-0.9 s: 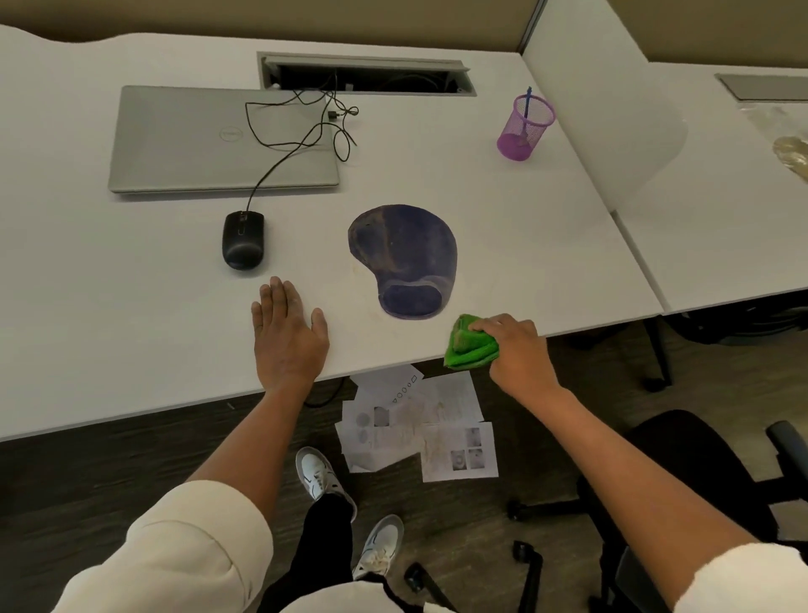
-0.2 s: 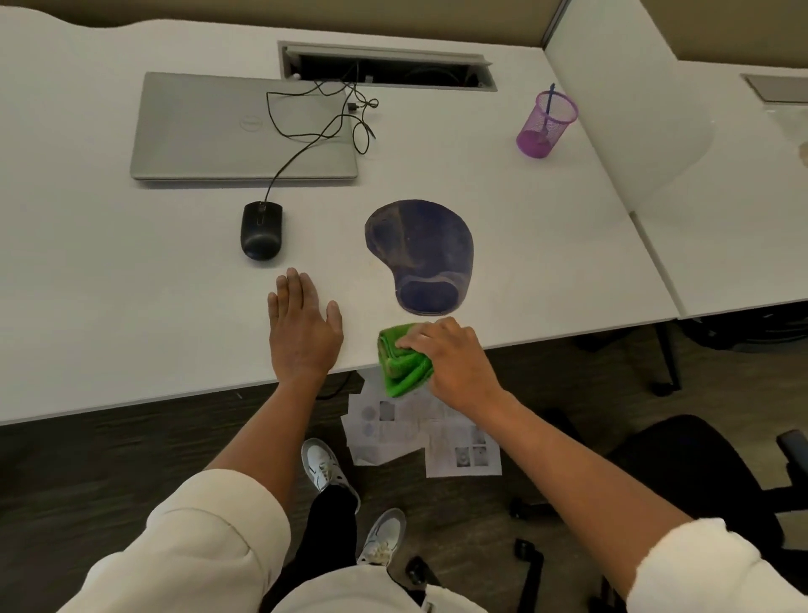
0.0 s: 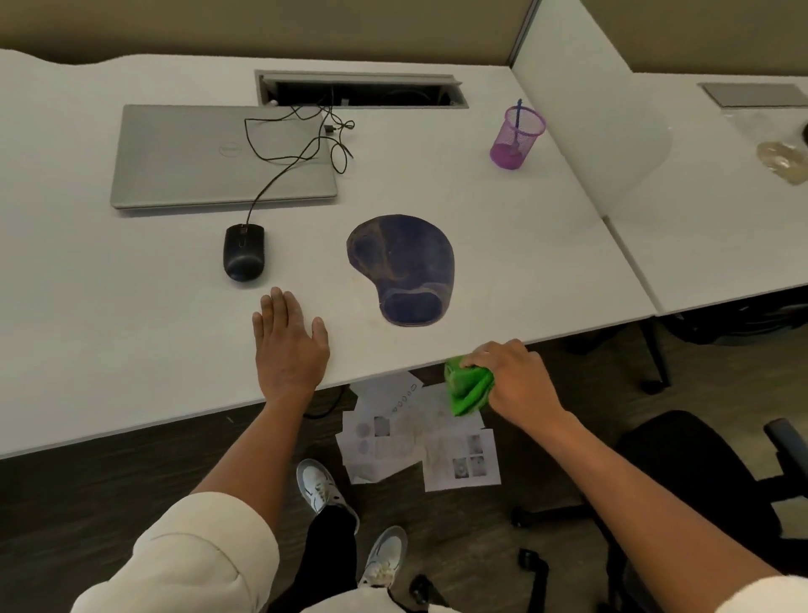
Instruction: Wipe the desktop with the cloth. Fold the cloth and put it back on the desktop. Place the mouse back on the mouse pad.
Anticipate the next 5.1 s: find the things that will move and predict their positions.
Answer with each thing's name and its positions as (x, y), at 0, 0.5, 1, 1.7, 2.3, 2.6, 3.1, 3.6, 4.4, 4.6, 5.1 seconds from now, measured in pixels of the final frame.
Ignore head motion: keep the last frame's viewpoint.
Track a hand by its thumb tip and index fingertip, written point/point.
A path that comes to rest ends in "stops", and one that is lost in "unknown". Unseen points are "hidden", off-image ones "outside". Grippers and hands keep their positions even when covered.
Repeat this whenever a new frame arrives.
green cloth: (467, 384) (474, 359) (488, 413) (452, 282) (503, 230) (530, 198) (524, 211) stops
left hand: (313, 321)/(280, 294) (313, 322)/(281, 294) (332, 336)/(316, 305) (445, 286)/(433, 284) (487, 244)/(483, 219) (472, 216)/(497, 182) (489, 226)/(508, 204) (488, 226)/(511, 191) (365, 284)/(345, 240) (375, 287)/(351, 242) (379, 276)/(356, 233)
right hand: (481, 379)/(463, 361) (508, 378)/(486, 342) (479, 426)/(489, 401) (468, 273)/(471, 274) (528, 220)/(525, 220) (556, 190)/(556, 193) (556, 210)/(567, 196) (561, 206)/(577, 201) (432, 272)/(444, 247) (420, 311)/(430, 273) (423, 308)/(424, 277)

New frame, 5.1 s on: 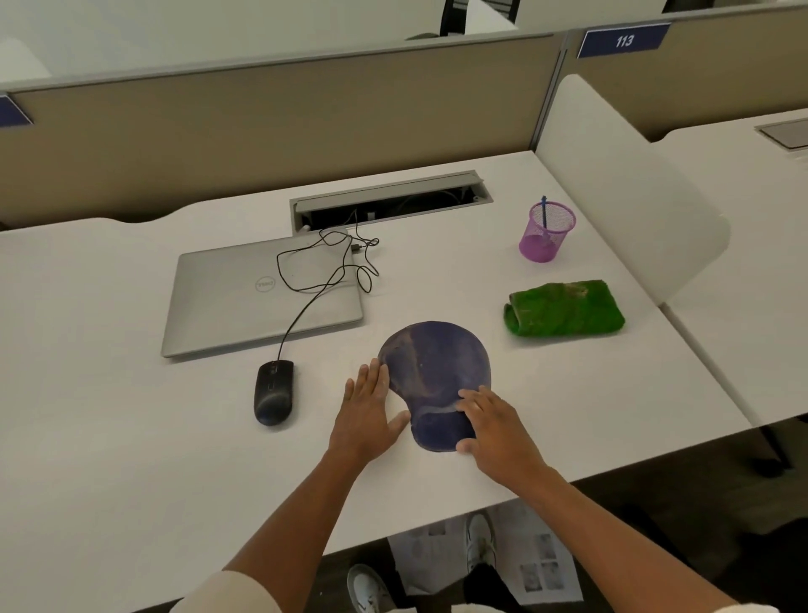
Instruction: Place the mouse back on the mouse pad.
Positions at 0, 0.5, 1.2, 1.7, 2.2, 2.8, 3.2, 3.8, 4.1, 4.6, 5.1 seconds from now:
blue mouse pad: (437, 380) (443, 329) (445, 305) stops
black wired mouse: (274, 392) (274, 392) (274, 392) (274, 392) (274, 392) (272, 389) (291, 382) (416, 317) (440, 289) stops
left hand: (408, 405)/(382, 359) (423, 358)/(393, 317) (425, 337)/(396, 300) (374, 418)/(357, 377) (245, 439)/(226, 408) (240, 435)/(215, 407) stops
right hand: (457, 439)/(456, 401) (473, 376)/(464, 346) (478, 346)/(466, 319) (395, 385)/(387, 359) (302, 416)/(304, 378) (247, 412)/(270, 361) (283, 406)/(286, 358) (409, 333)/(422, 294) (431, 308)/(441, 275) (436, 303)/(444, 272) (430, 311)/(452, 269)

